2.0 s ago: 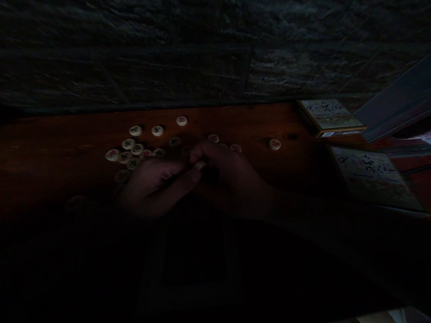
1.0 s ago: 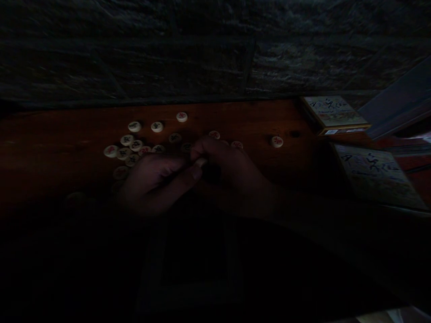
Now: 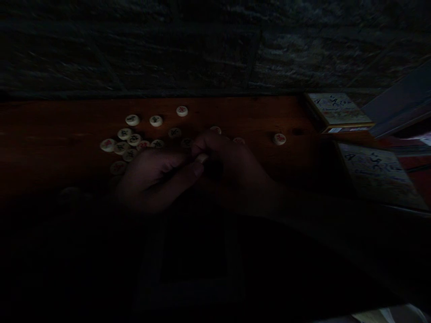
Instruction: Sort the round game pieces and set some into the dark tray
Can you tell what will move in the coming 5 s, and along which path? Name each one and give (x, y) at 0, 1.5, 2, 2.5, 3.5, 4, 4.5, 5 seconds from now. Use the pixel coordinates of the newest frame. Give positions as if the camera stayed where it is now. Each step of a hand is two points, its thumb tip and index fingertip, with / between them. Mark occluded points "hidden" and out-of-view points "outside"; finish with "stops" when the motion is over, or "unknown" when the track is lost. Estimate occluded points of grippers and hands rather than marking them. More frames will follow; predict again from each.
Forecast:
round wooden Chinese chess piece with a black character: (201, 160) (202, 159) (205, 156) (207, 156) (198, 152) (199, 152) (194, 150) (193, 150)
left hand: (198, 164)/(189, 185) (199, 161)/(192, 184) (196, 159)/(196, 172) (198, 156)/(206, 157) (196, 152)/(198, 165) (197, 152)/(200, 166) (196, 147)/(200, 162) (198, 149)/(205, 145)
right hand: (192, 174)/(197, 167) (195, 173)/(196, 165) (193, 168)/(191, 152) (194, 168)/(188, 149) (198, 146)/(194, 148) (203, 143)/(192, 149) (195, 145)/(193, 148) (194, 145)/(204, 150)

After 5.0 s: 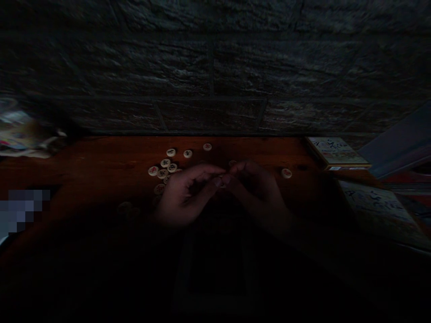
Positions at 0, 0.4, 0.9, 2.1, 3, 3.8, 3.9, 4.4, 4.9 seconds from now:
left hand: (226, 180)/(230, 177) (226, 182)/(234, 172) (221, 180)/(231, 169) (226, 185)/(238, 171) (228, 189)/(234, 169) (226, 180)/(234, 167) (226, 183)/(235, 166) (229, 182)/(231, 171) (223, 178)/(227, 173)

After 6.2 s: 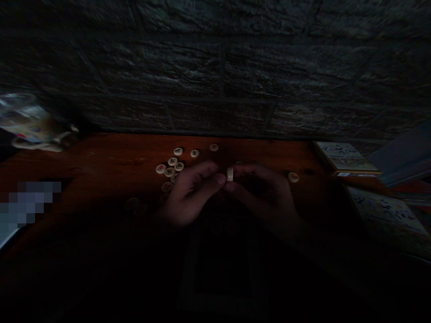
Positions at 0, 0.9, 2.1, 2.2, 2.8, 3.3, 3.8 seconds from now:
left hand: (232, 175)/(223, 186) (235, 180)/(228, 191) (231, 181)/(235, 195) (232, 181)/(234, 194) (232, 182)/(229, 194) (232, 181)/(233, 192) (230, 181)/(237, 189)

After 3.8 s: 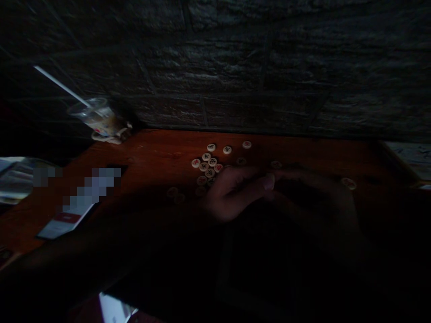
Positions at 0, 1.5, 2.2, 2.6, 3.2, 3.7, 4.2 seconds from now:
left hand: (275, 181)/(279, 190) (279, 181)/(269, 196) (276, 183)/(272, 197) (276, 183)/(268, 196) (275, 184)/(271, 195) (275, 185)/(271, 192) (273, 185)/(268, 194)

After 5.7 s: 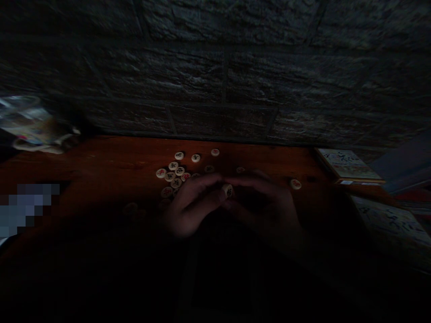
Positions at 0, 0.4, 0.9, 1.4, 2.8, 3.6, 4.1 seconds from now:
left hand: (231, 190)/(237, 196) (233, 195)/(230, 200) (234, 190)/(231, 198) (232, 194)/(231, 205) (232, 191)/(231, 201) stops
right hand: (225, 203)/(223, 182) (227, 202)/(226, 185) (233, 199)/(224, 184) (231, 193)/(224, 188) (237, 190)/(225, 181) (233, 196)/(224, 182) (232, 193)/(223, 184)

